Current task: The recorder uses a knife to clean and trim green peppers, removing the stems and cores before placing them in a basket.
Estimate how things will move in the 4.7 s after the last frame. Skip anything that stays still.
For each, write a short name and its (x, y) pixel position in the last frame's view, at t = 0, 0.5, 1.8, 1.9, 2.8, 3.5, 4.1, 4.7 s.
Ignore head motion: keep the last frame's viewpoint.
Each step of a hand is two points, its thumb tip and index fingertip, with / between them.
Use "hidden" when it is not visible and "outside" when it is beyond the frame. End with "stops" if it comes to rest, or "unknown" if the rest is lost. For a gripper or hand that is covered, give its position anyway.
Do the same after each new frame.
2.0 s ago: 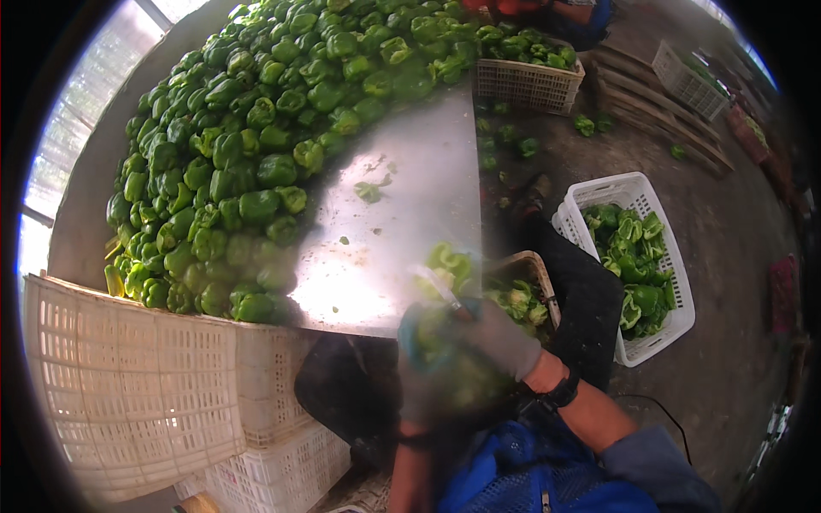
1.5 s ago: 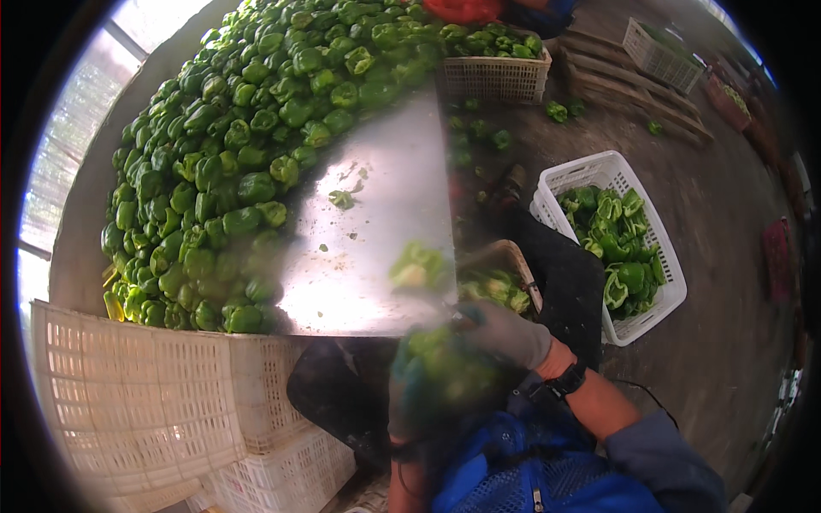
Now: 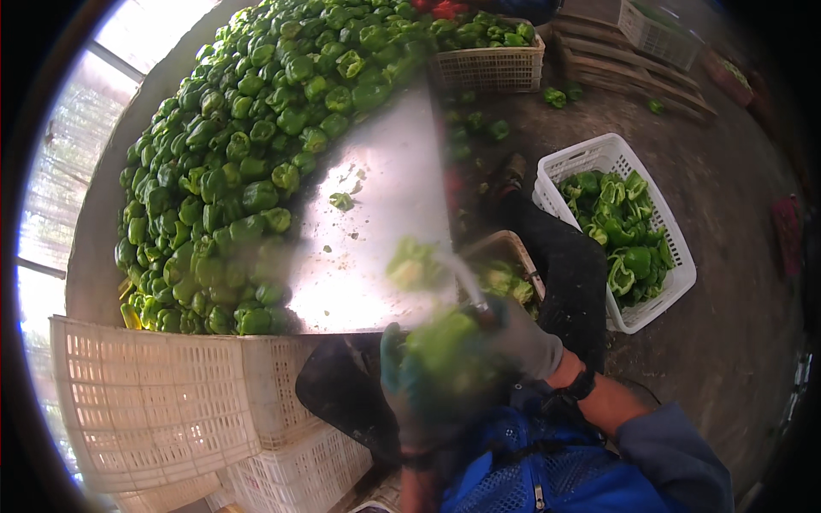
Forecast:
curved knife: (470, 285) hidden hidden hidden (368, 273) (434, 254) (490, 238) (560, 243)
green pepper body: (443, 344) (443, 340) (572, 269) (594, 268) (633, 261) stops
cut pepper top: (416, 265) (416, 265) (416, 265) (416, 265) (394, 279) (423, 287) (468, 280) (521, 255)
left hand: (410, 348)/(395, 324) (452, 341)/(432, 312) (525, 308)/(522, 272) (541, 307)/(534, 268) (401, 304)/(394, 295) (415, 301)/(414, 298) (407, 304)/(407, 283) (410, 318)/(403, 297)
right hand: (465, 336)/(458, 313) (453, 350)/(449, 327) (493, 325)/(498, 313) (498, 324)/(504, 307) (402, 291)/(408, 274) (432, 271)/(437, 265) (485, 271)/(484, 263) (543, 249)/(550, 237)

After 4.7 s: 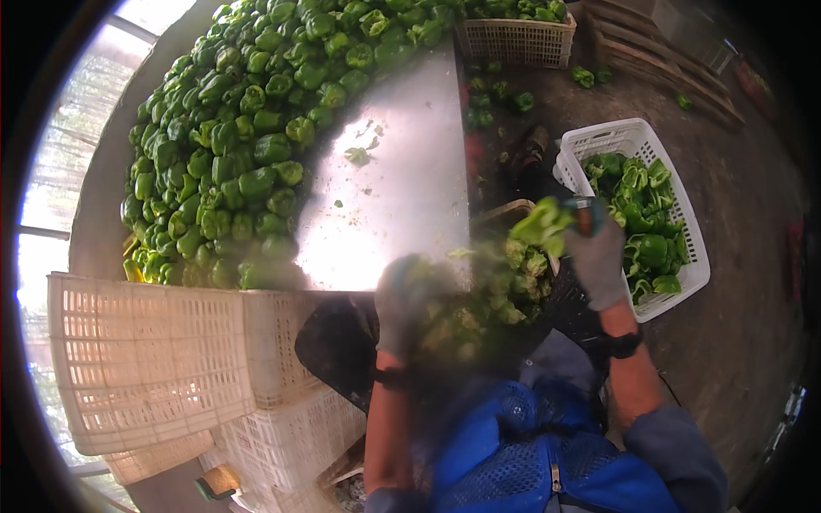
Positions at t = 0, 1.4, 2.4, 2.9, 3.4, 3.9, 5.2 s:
curved knife: (584, 218) (476, 296) (445, 336) (466, 269) (439, 244) (403, 223) (462, 269)
left hand: (422, 279)/(416, 256) (396, 218)/(393, 206) (271, 197)/(262, 180) (289, 170)/(282, 156) (294, 174)/(287, 157) (317, 158)/(314, 141) (238, 233)/(237, 222)
right hand: (566, 222)/(574, 211) (472, 334)/(467, 335) (461, 381)/(452, 363) (452, 300)/(450, 300) (444, 267)/(435, 272) (385, 259)/(383, 260) (451, 305)/(447, 302)

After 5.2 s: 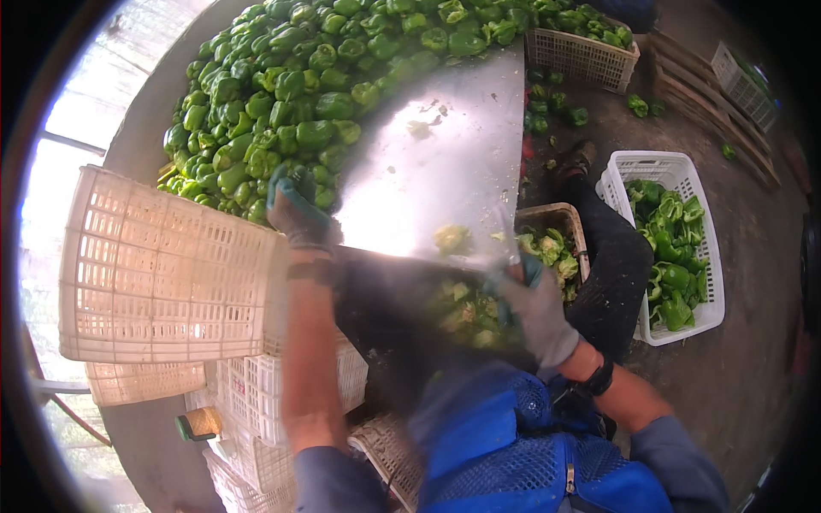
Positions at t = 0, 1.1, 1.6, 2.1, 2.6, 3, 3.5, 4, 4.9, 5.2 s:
curved knife: (509, 246) (548, 175) (570, 184) (516, 51) (492, 90) (491, 54) (480, 77) (466, 105) (445, 103) (447, 125)
green bell pepper: hidden hidden hidden hidden hidden (413, 159) (426, 182) stops
green bell pepper: hidden hidden hidden hidden hidden (369, 188) (375, 233) stops
large green bell pepper: hidden hidden hidden (475, 46) (440, 81) (427, 111) (427, 111) (442, 150) (459, 180) (459, 180)
left hand: (295, 171)/(296, 162) (478, 268)/(485, 239) (447, 164)/(445, 146) (380, 100)/(372, 82) (398, 122)/(389, 98) (389, 99)/(380, 86) (405, 92)/(402, 72) (405, 155)/(398, 122) (361, 135)/(338, 120) (398, 159)/(382, 142)
right hand: (492, 278)/(488, 275) (543, 202)/(546, 196) (569, 204)/(571, 204) (520, 65)/(526, 61) (498, 92)/(500, 89) (495, 61)/(501, 61) (482, 74)/(482, 72) (476, 109)/(476, 105) (452, 110)/(452, 106) (456, 131)/(459, 126)

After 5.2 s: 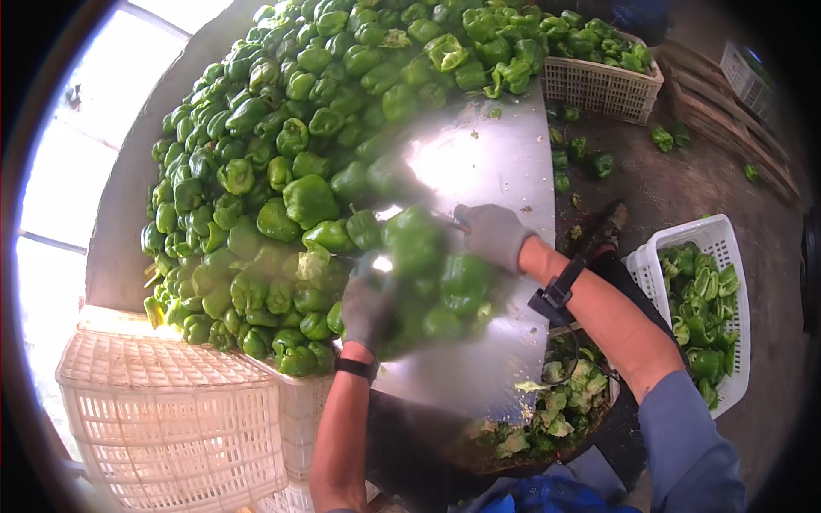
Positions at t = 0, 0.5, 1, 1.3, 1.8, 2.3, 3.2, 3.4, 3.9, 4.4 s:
curved knife: (448, 222) (530, 239) (571, 363) (533, 366) hidden hidden hidden hidden hidden (497, 415)
green bell pepper: (443, 324) (443, 324) (489, 374) (487, 380) (491, 389) (479, 391) (482, 389) (474, 395) (486, 399) (493, 413)
green bell pepper: hidden (463, 240) (483, 220) stops
left hand: (393, 276)/(371, 250) (424, 336)/(403, 306) (504, 383)/(476, 350) (502, 391)/(475, 362) (500, 400)/(482, 380) (465, 385)/(480, 380) (479, 390)/(486, 384) (465, 401)/(478, 389) (487, 409)/(500, 398) (522, 424)/(530, 427)
right hand: (460, 230)/(463, 219) (526, 248)/(532, 238) (574, 397)/(579, 385) (534, 394)/(543, 382) (507, 390)/(515, 370) (502, 419)/(507, 401) (500, 398)/(496, 374) (501, 392)/(492, 388) (494, 412)/(496, 385) (524, 434)/(518, 412)

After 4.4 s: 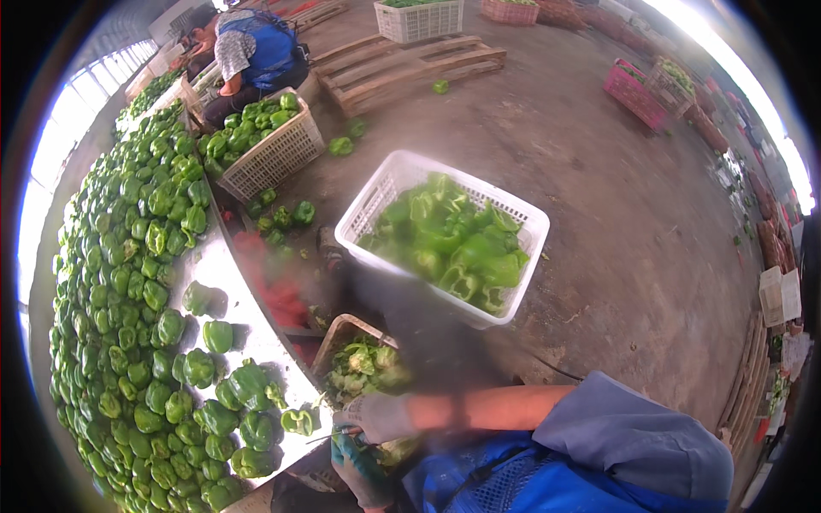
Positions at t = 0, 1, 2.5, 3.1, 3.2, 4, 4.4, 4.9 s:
curved knife: (328, 437) (378, 411) (382, 292) (306, 410) (311, 417) (396, 264) (318, 365) (320, 417)
green bell pepper: (329, 442) (353, 452) (355, 306) hidden hidden hidden hidden hidden
green bell pepper: (253, 462) (253, 462) (253, 462) (253, 462) (253, 462) (261, 457) (280, 437) (296, 432)
left hand: (341, 430)/(358, 426) (349, 446)/(345, 427) (308, 413)/(277, 410) (331, 420)/(321, 411) (345, 422)/(329, 409) (268, 451)/(238, 451) (291, 430)/(255, 440) (287, 438)/(277, 430)
right hand: (363, 434)/(343, 424) (373, 427)/(366, 404) (366, 305)/(375, 290) (327, 421)/(321, 407) (336, 426)/(326, 411) (411, 287)/(413, 268) (332, 383)/(335, 371) (330, 427)/(318, 406)

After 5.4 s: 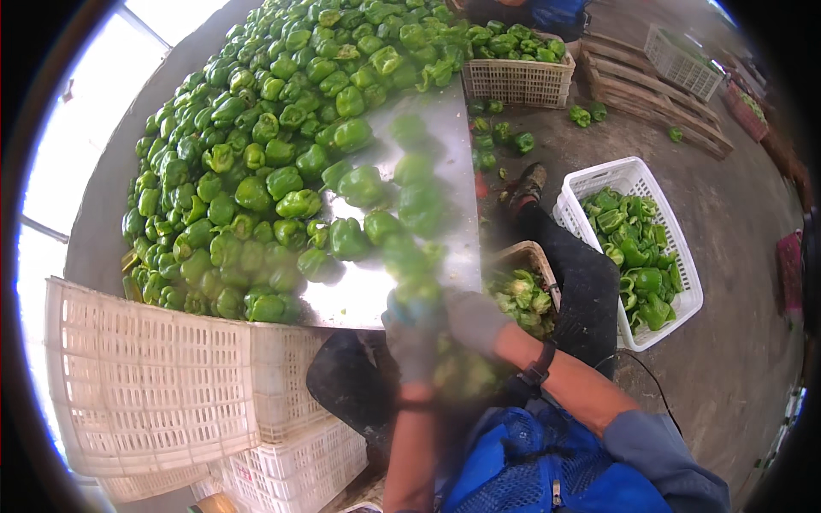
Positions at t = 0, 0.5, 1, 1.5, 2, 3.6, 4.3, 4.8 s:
curved knife: hidden hidden hidden hidden hidden (493, 277) (587, 201) hidden
green bell pepper: (417, 301) (426, 318) (416, 333) (422, 310) hidden (409, 308) (572, 224) hidden
left hand: (418, 298)/(400, 289) (421, 311)/(427, 306) (399, 337)/(407, 318) (423, 334)/(423, 311) (449, 328)/(437, 308) (424, 334)/(411, 319) (525, 178)/(512, 164) (536, 169)/(524, 160)
right hand: (453, 319)/(449, 296) (453, 334)/(455, 322) (442, 315)/(438, 307) (444, 343)/(441, 323) (460, 321)/(451, 294) (489, 322)/(481, 322) (582, 242)/(589, 244) (472, 313)/(478, 298)

